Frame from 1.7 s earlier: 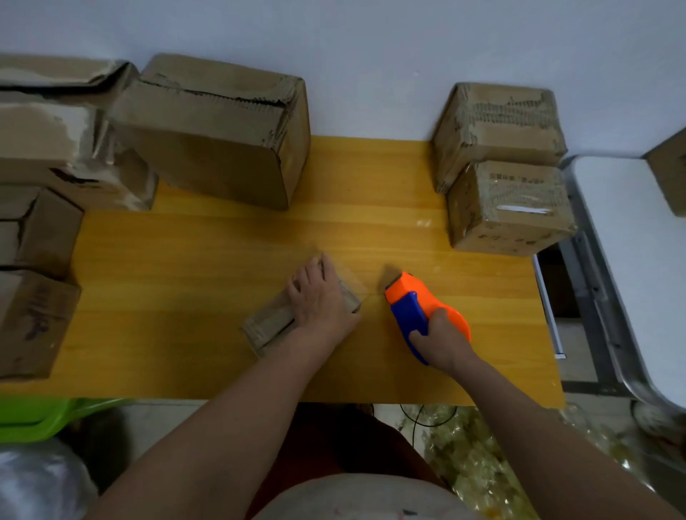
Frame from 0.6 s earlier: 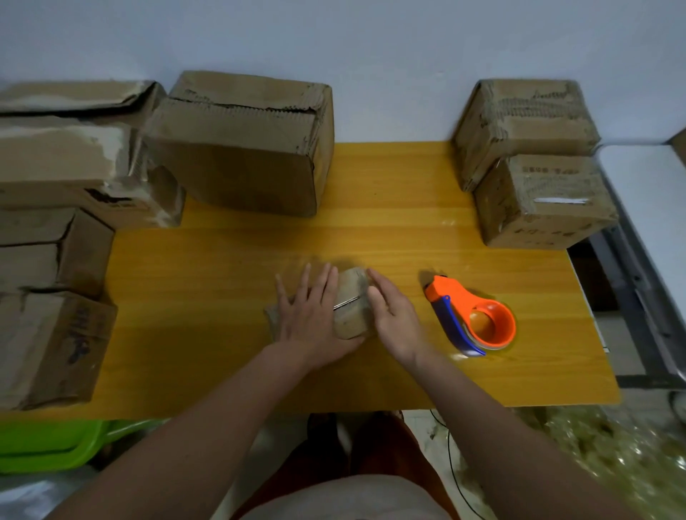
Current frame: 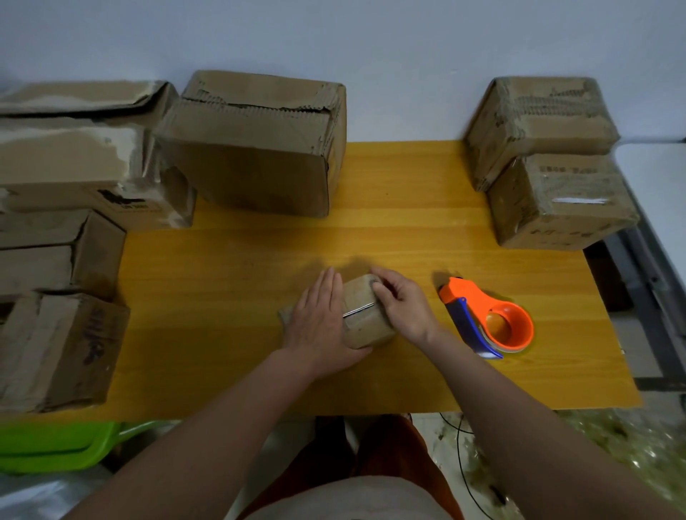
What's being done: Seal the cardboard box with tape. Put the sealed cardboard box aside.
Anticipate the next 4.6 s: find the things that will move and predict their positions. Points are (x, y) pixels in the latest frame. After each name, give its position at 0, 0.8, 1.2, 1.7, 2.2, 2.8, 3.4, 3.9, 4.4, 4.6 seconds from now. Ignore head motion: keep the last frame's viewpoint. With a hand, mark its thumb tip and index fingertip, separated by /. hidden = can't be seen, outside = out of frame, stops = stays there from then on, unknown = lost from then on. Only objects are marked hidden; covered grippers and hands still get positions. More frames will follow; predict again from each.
small cardboard box with green label: (339, 316) (339, 318) (346, 322) (348, 323) (368, 279) (559, 252) (570, 263) (535, 261) (561, 256) (561, 256)
left hand: (374, 341)/(337, 267) (378, 344)/(333, 269) (321, 291)/(303, 260) (275, 311)/(284, 327) (334, 308)/(318, 273) (566, 257)/(545, 227) (596, 281)/(574, 241) (569, 268)/(536, 237) (460, 276)/(435, 245) (374, 293)/(351, 266)
right hand: (372, 286)/(367, 270) (378, 292)/(373, 270) (399, 295)/(381, 298) (403, 301)/(396, 305) (434, 298)/(431, 281) (683, 272)/(674, 260) (680, 270)/outside (624, 277)/(639, 241) (545, 267)/(522, 235) (466, 276)/(442, 246)

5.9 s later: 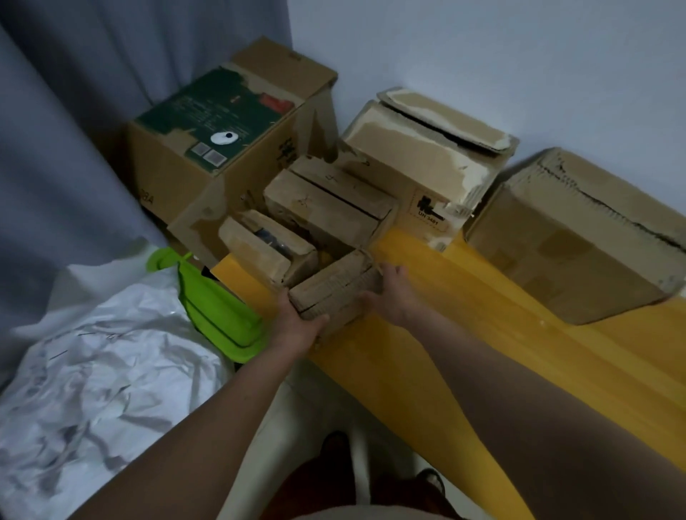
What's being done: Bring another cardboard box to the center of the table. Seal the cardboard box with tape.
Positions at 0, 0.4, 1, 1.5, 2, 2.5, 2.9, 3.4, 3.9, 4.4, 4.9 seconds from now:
orange and blue tape dispenser: outside outside outside outside outside outside outside outside outside outside (672, 463)
small cardboard box with torn corrugated top: (336, 292) (450, 345) (602, 450) (612, 448) (599, 440) (586, 422) (587, 430) stops
left hand: (329, 314)/(290, 286) (430, 344)/(420, 296) (569, 403)/(585, 384) (648, 472)/(648, 415) (623, 490)/(658, 436) (615, 476)/(631, 406) outside outside (628, 428)/(630, 436) (592, 397)/(592, 409) (548, 365)/(541, 374)
right hand: (359, 291)/(380, 263) (494, 348)/(504, 357) outside/(684, 503) outside outside outside outside outside outside outside (663, 439)/(676, 458)

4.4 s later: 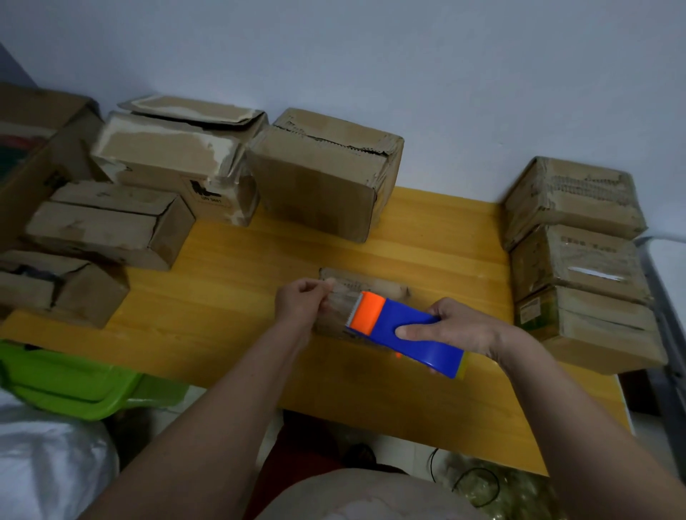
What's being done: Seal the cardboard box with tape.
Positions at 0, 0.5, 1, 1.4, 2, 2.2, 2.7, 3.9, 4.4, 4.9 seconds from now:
orange and blue tape dispenser: (407, 333) (385, 301) (376, 296) (374, 296) (375, 298) (377, 297) (384, 294) (429, 311) (458, 326) (461, 325)
small cardboard box with torn corrugated top: (359, 300) (359, 300) (359, 300) (359, 300) (358, 315) (362, 316) (368, 315) (377, 313) (377, 305) (383, 306)
left hand: (331, 282)/(329, 290) (302, 274)/(304, 283) (301, 279)/(304, 288) (312, 287)/(302, 296) (310, 283)/(318, 315) (321, 278)/(324, 278) (330, 272)/(340, 285) (373, 335)/(374, 258) (379, 334)/(374, 259) (390, 338)/(389, 267)
right hand: (394, 335)/(405, 340) (360, 285)/(389, 298) (346, 280)/(378, 289) (344, 280)/(377, 290) (345, 282)/(376, 291) (348, 281)/(378, 292) (356, 279)/(385, 294) (410, 295)/(429, 311) (440, 316)/(461, 326) (444, 317)/(460, 326)

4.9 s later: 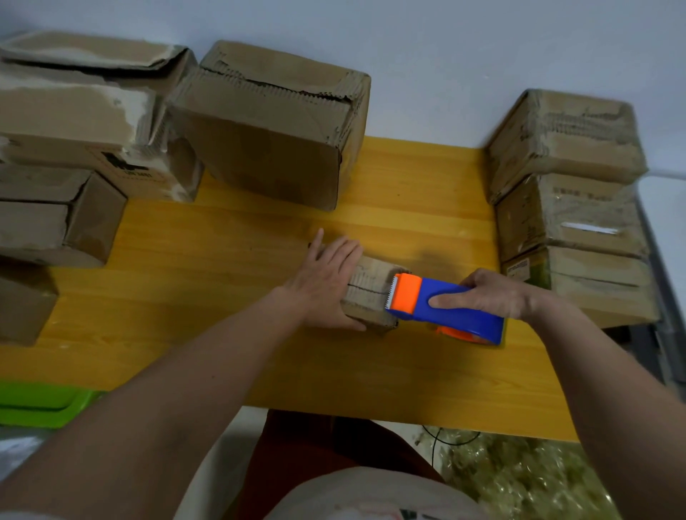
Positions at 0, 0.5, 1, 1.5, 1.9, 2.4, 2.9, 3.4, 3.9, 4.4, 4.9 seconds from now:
orange and blue tape dispenser: (447, 307) (482, 321) (493, 325) (500, 307) (481, 305) (464, 309) (446, 308) (453, 310) stops
small cardboard box with torn corrugated top: (359, 287) (361, 287) (363, 288) (357, 290) (355, 288) (353, 285) (351, 283) (338, 284) stops
left hand: (369, 325)/(362, 242) (371, 322)/(367, 240) (370, 324)/(365, 243) (367, 328)/(354, 254) (370, 324)/(355, 247) (376, 318)/(347, 242) (379, 311)/(334, 233) (299, 290)/(280, 272) (291, 271)/(295, 283) (298, 275)/(284, 269) (292, 273)/(278, 269)
right hand: (428, 300)/(445, 304) (469, 322)/(483, 326) (475, 327)/(493, 331) (480, 306)/(504, 312) (452, 301)/(489, 306) (443, 297)/(476, 299) (434, 311)/(465, 310) (386, 272)/(384, 257) (369, 264)/(391, 262) (352, 270)/(371, 275) (382, 256)/(382, 276)

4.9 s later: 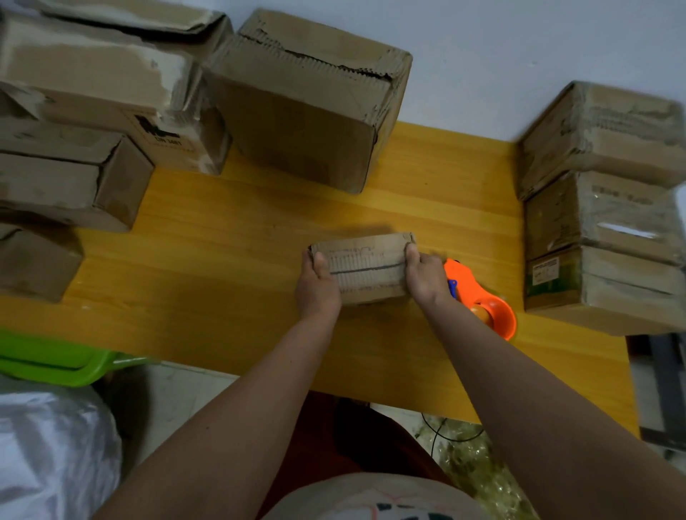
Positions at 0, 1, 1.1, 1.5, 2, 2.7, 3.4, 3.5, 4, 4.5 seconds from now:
orange and blue tape dispenser: (479, 302) (479, 302) (479, 302) (479, 302) (476, 298) (452, 296) (434, 328) (429, 328) (443, 349) (447, 314)
small cardboard box with torn corrugated top: (363, 268) (367, 273) (365, 272) (371, 265) (380, 260) (380, 252) stops
left hand: (318, 252)/(303, 247) (314, 262)/(322, 258) (312, 260)/(322, 255) (350, 213)/(353, 216) (404, 313)/(418, 271) (394, 239)/(402, 205) (399, 260)/(400, 263) (390, 256)/(388, 260) (346, 256)/(346, 258) (324, 262)/(329, 268)
right hand: (410, 243)/(405, 264) (408, 245)/(419, 247) (410, 240)/(411, 236) (414, 287)/(415, 312) (453, 297)/(471, 305) (451, 331)/(446, 324) (439, 351)/(428, 339) (432, 350)/(421, 340) (437, 354)/(440, 359) (417, 299)/(452, 306)

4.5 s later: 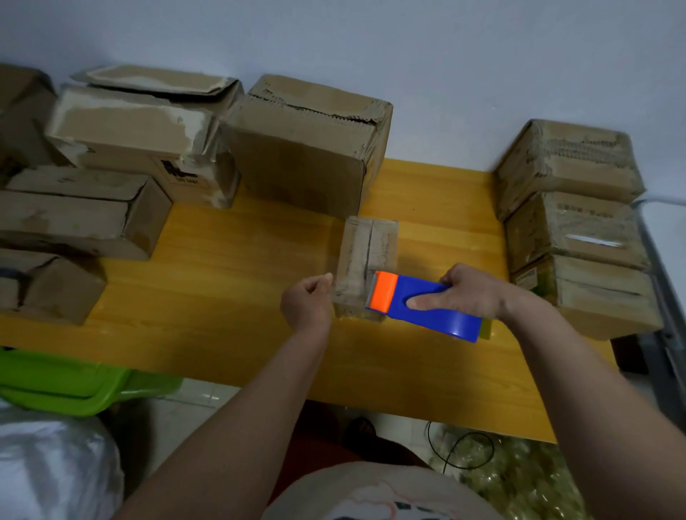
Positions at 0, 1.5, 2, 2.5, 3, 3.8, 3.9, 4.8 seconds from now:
orange and blue tape dispenser: (429, 307) (476, 318) (454, 314) (461, 304) (447, 302) stops
small cardboard box with torn corrugated top: (366, 266) (370, 266) (374, 266) (358, 266) (318, 300) (302, 296) (297, 295) (295, 297)
left hand: (324, 275)/(329, 281) (339, 321)/(351, 272) (342, 313)/(356, 270) (352, 319)/(359, 274) (355, 334)/(345, 322) (357, 326)/(331, 254) (355, 326)/(325, 263) (350, 305)/(321, 252)
right hand: (406, 299)/(437, 305) (443, 314)/(477, 325) (424, 307)/(463, 309) (438, 295)/(462, 299) (438, 316)/(453, 313) (361, 278)/(355, 278) (343, 277)/(333, 273) (338, 278)/(342, 257)

